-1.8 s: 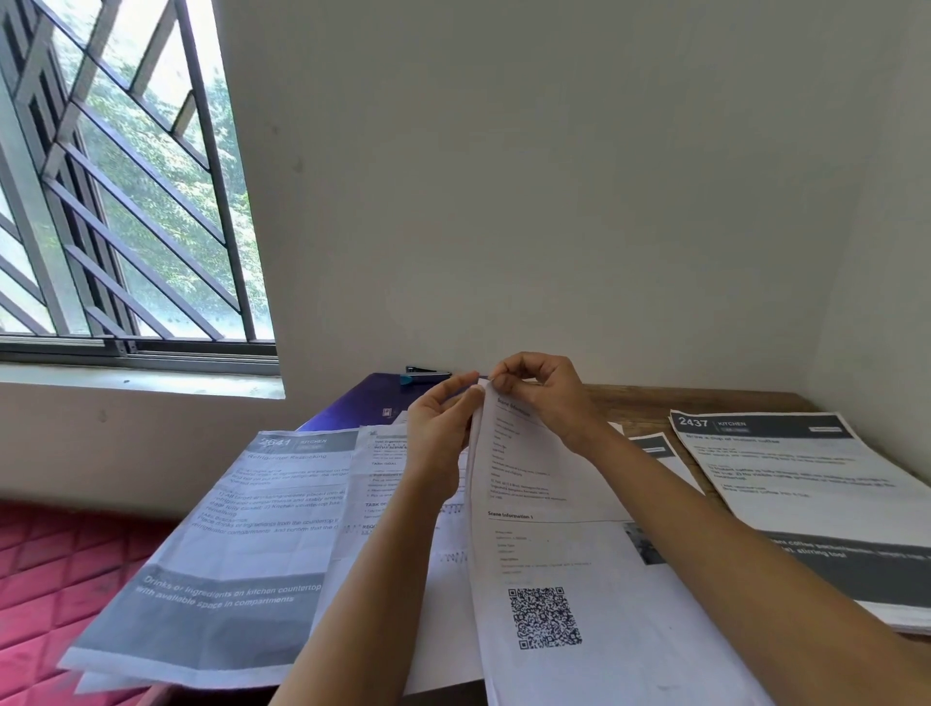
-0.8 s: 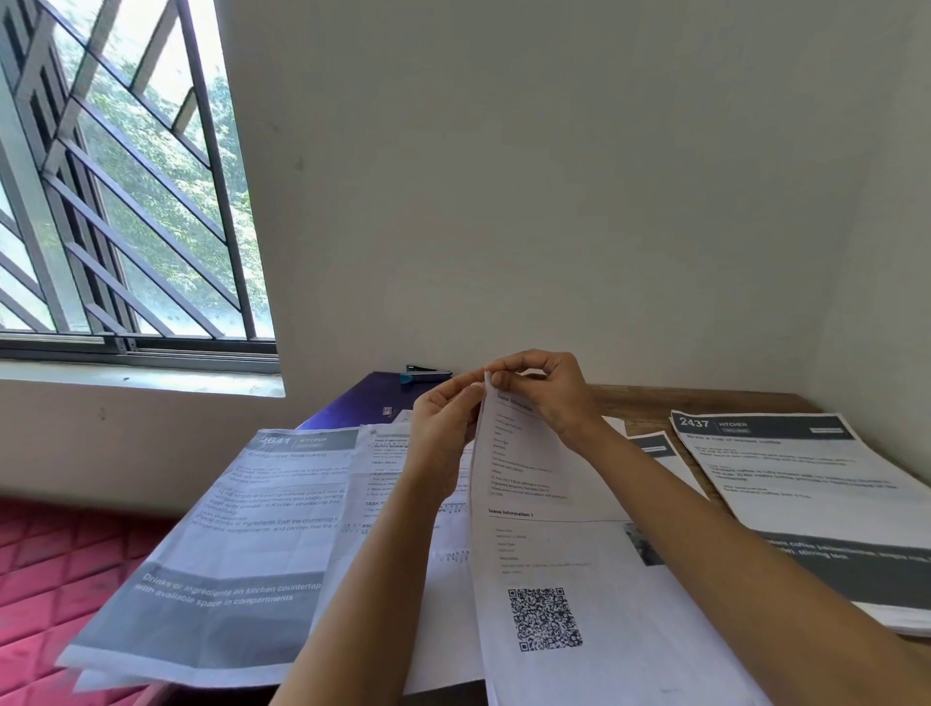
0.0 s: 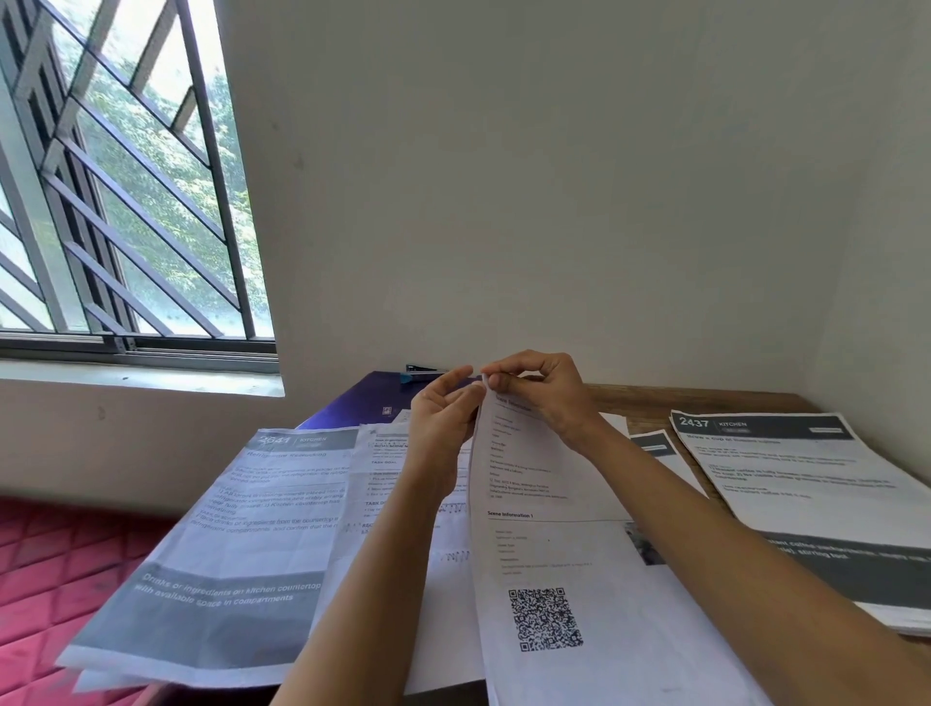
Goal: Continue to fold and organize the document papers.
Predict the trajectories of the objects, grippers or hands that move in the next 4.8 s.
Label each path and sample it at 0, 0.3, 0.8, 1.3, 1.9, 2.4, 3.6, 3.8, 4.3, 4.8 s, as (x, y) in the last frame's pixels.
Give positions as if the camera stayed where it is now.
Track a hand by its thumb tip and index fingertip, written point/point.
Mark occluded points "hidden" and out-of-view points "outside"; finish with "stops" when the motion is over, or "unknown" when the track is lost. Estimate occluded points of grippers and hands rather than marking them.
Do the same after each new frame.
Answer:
white document with QR code and photo: (582, 530) (582, 530) (602, 525) (684, 492) (728, 414) (609, 415) (584, 363) (579, 357) (569, 426) (571, 436)
left hand: (485, 384)/(479, 373) (491, 382)/(474, 363) (497, 365)/(515, 366) (527, 346)/(525, 358) (553, 377)/(531, 391) (500, 386)/(487, 394) (485, 381)/(479, 379) (485, 364)/(481, 361) (500, 415)/(487, 392) (499, 418)/(479, 389)
right hand: (488, 375)/(484, 369) (487, 371)/(485, 372) (508, 345)/(504, 351) (547, 264)/(529, 267) (580, 178)/(558, 176) (589, 317)/(617, 260) (641, 402)/(636, 423) (644, 372)/(635, 383) (634, 437)/(631, 432) (632, 444)/(647, 426)

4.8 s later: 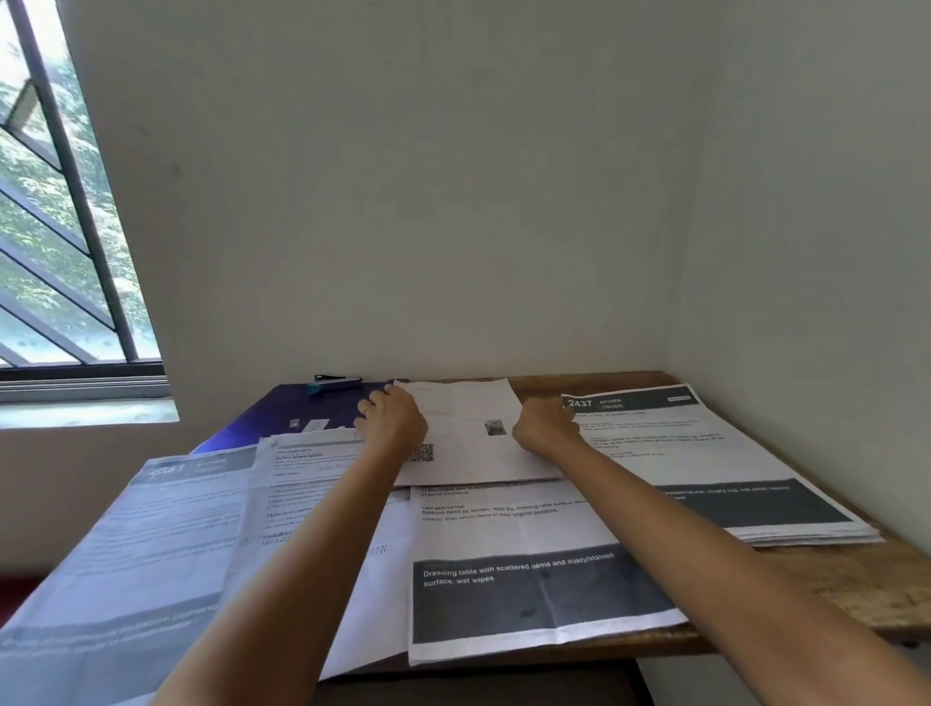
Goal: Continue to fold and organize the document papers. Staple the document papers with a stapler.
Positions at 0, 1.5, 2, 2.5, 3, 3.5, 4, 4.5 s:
white document with QR code and photo: (461, 426) (405, 404) stops
paper stack with dark bands headed 2437: (684, 454) (677, 455) (696, 386) (643, 281) (552, 306) (525, 350) (522, 344) (535, 338)
left hand: (405, 418)/(385, 393) (649, 483)/(598, 456) (667, 432)/(626, 432) (535, 281)/(528, 303) (481, 322)/(487, 323) (478, 375)/(474, 372) (478, 382)/(470, 382) (478, 386)/(478, 402)
right hand: (526, 428)/(539, 411) (729, 442)/(750, 434) (771, 357)/(749, 357) (716, 292)/(713, 274) (620, 339)/(618, 328) (587, 394)/(582, 371) (585, 395)/(570, 383) (601, 381)/(586, 369)

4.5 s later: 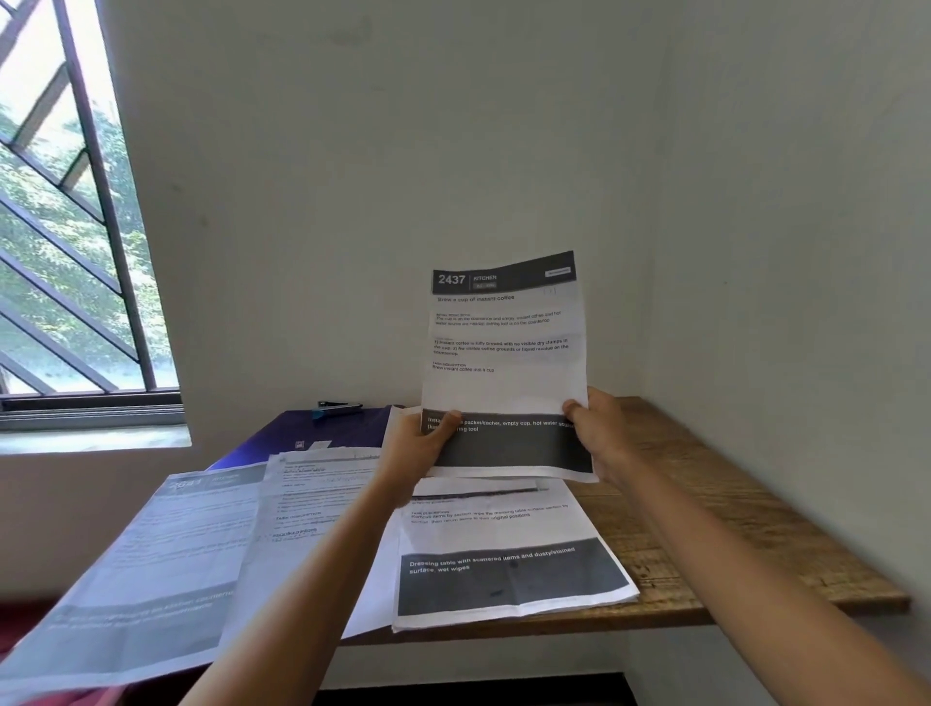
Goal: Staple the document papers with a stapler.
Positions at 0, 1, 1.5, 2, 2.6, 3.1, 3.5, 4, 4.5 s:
paper stack with dark bands headed 2437: (506, 364) (491, 388) (488, 427) (499, 451) (504, 495) (517, 503) (516, 502) (511, 500) (509, 503)
left hand: (460, 406)/(460, 419) (394, 359)/(454, 391) (435, 418)/(441, 415) (444, 443)/(453, 432) (431, 430)/(440, 429) (438, 441)/(445, 440) (440, 442)/(449, 440) (443, 438)/(448, 438) (449, 440)/(453, 440)
right hand: (569, 402)/(556, 392) (555, 423)/(544, 413) (561, 440)/(545, 438) (566, 427)/(557, 420) (560, 443)/(552, 441) (533, 410)/(538, 410) (535, 404)/(536, 398) (452, 399)/(438, 384) (443, 423)/(431, 405)

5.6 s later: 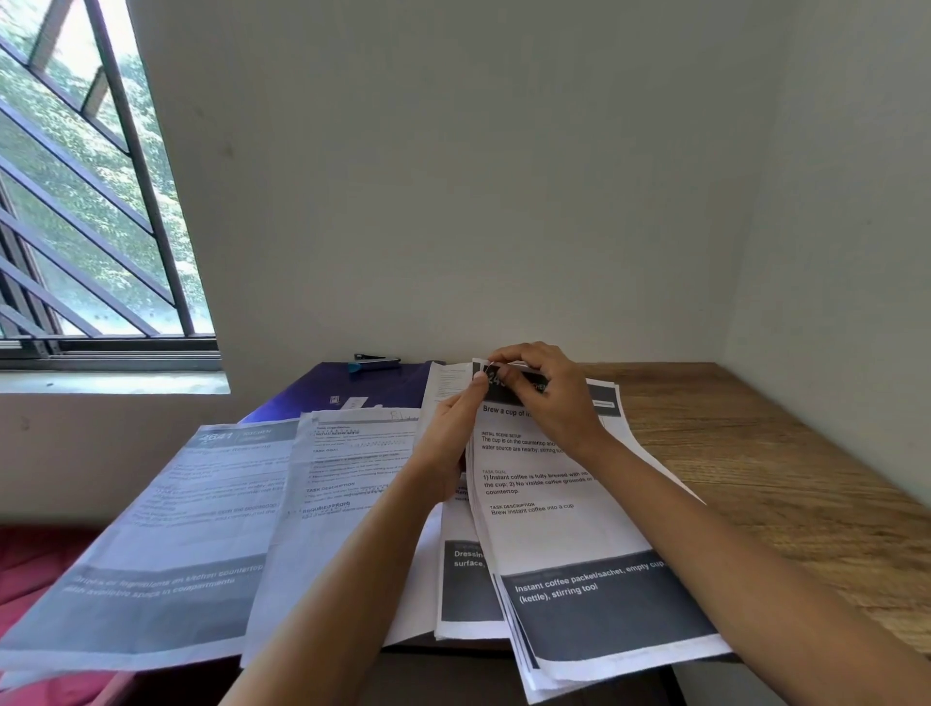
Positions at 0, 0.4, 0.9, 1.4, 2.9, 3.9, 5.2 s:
left hand: (485, 375)/(510, 386) (489, 375)/(517, 391) (485, 381)/(517, 399) (472, 378)/(472, 347) (477, 383)/(494, 387) (479, 386)/(497, 390) (475, 381)/(468, 372)
right hand: (499, 364)/(490, 355) (500, 366)/(488, 355) (500, 366)/(495, 364) (509, 364)/(505, 367) (482, 369)/(477, 365) (482, 361)/(479, 373) (491, 364)/(490, 367)

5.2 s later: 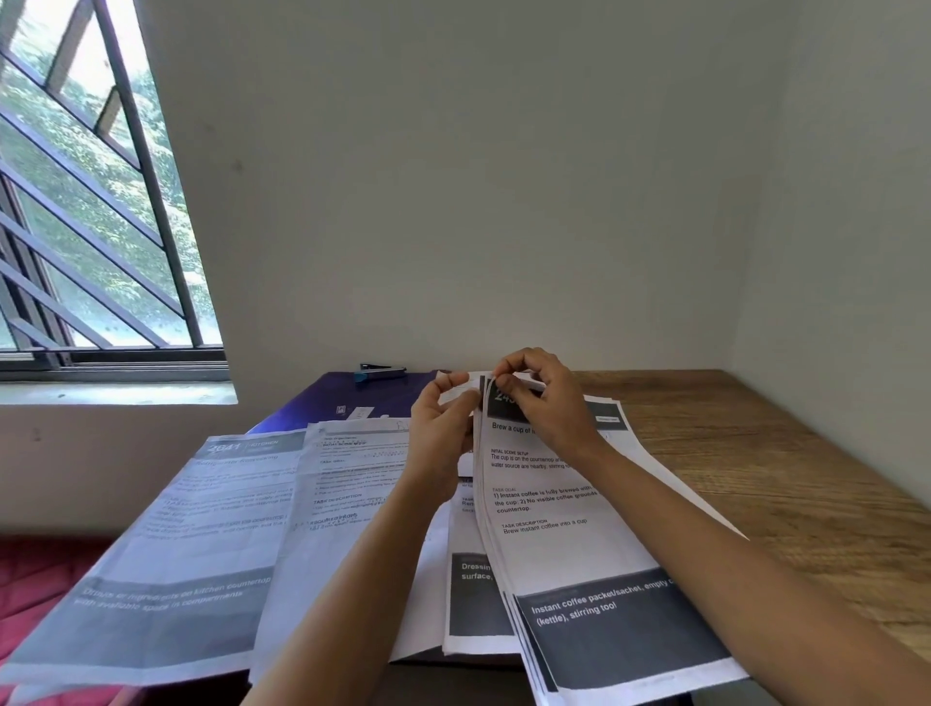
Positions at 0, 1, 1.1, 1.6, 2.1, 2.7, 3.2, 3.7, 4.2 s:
left hand: (481, 392)/(473, 383) (482, 388)/(476, 379) (482, 389)/(475, 379) (483, 388)/(475, 380) (481, 390)/(476, 382) (486, 390)/(480, 384) (490, 392)/(491, 392) (488, 387)/(499, 384) (491, 387)/(501, 380)

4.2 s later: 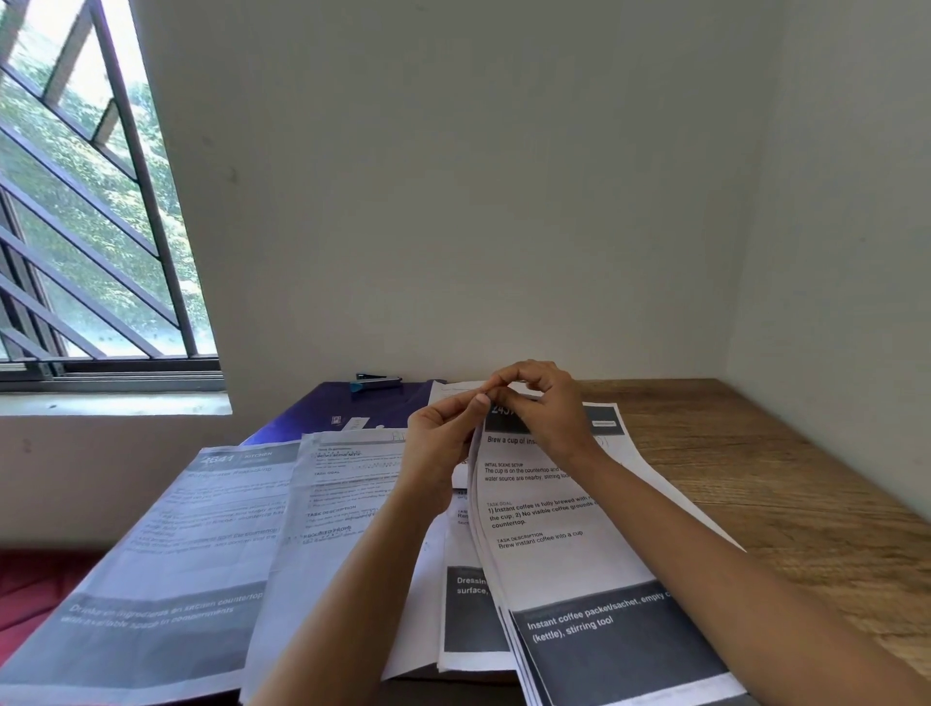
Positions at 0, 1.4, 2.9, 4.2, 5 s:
paper stack with dark bands headed 2437: (582, 511) (582, 512) (657, 410) (557, 420) (573, 325)
left hand: (486, 397)/(496, 390) (490, 391)/(475, 384) (540, 435)/(552, 418) (461, 447)/(460, 448) (483, 359)/(484, 364)
right hand: (487, 387)/(485, 385) (486, 386)/(485, 385) (564, 210)/(546, 213) (632, 348)/(619, 351) (652, 356)/(636, 346)

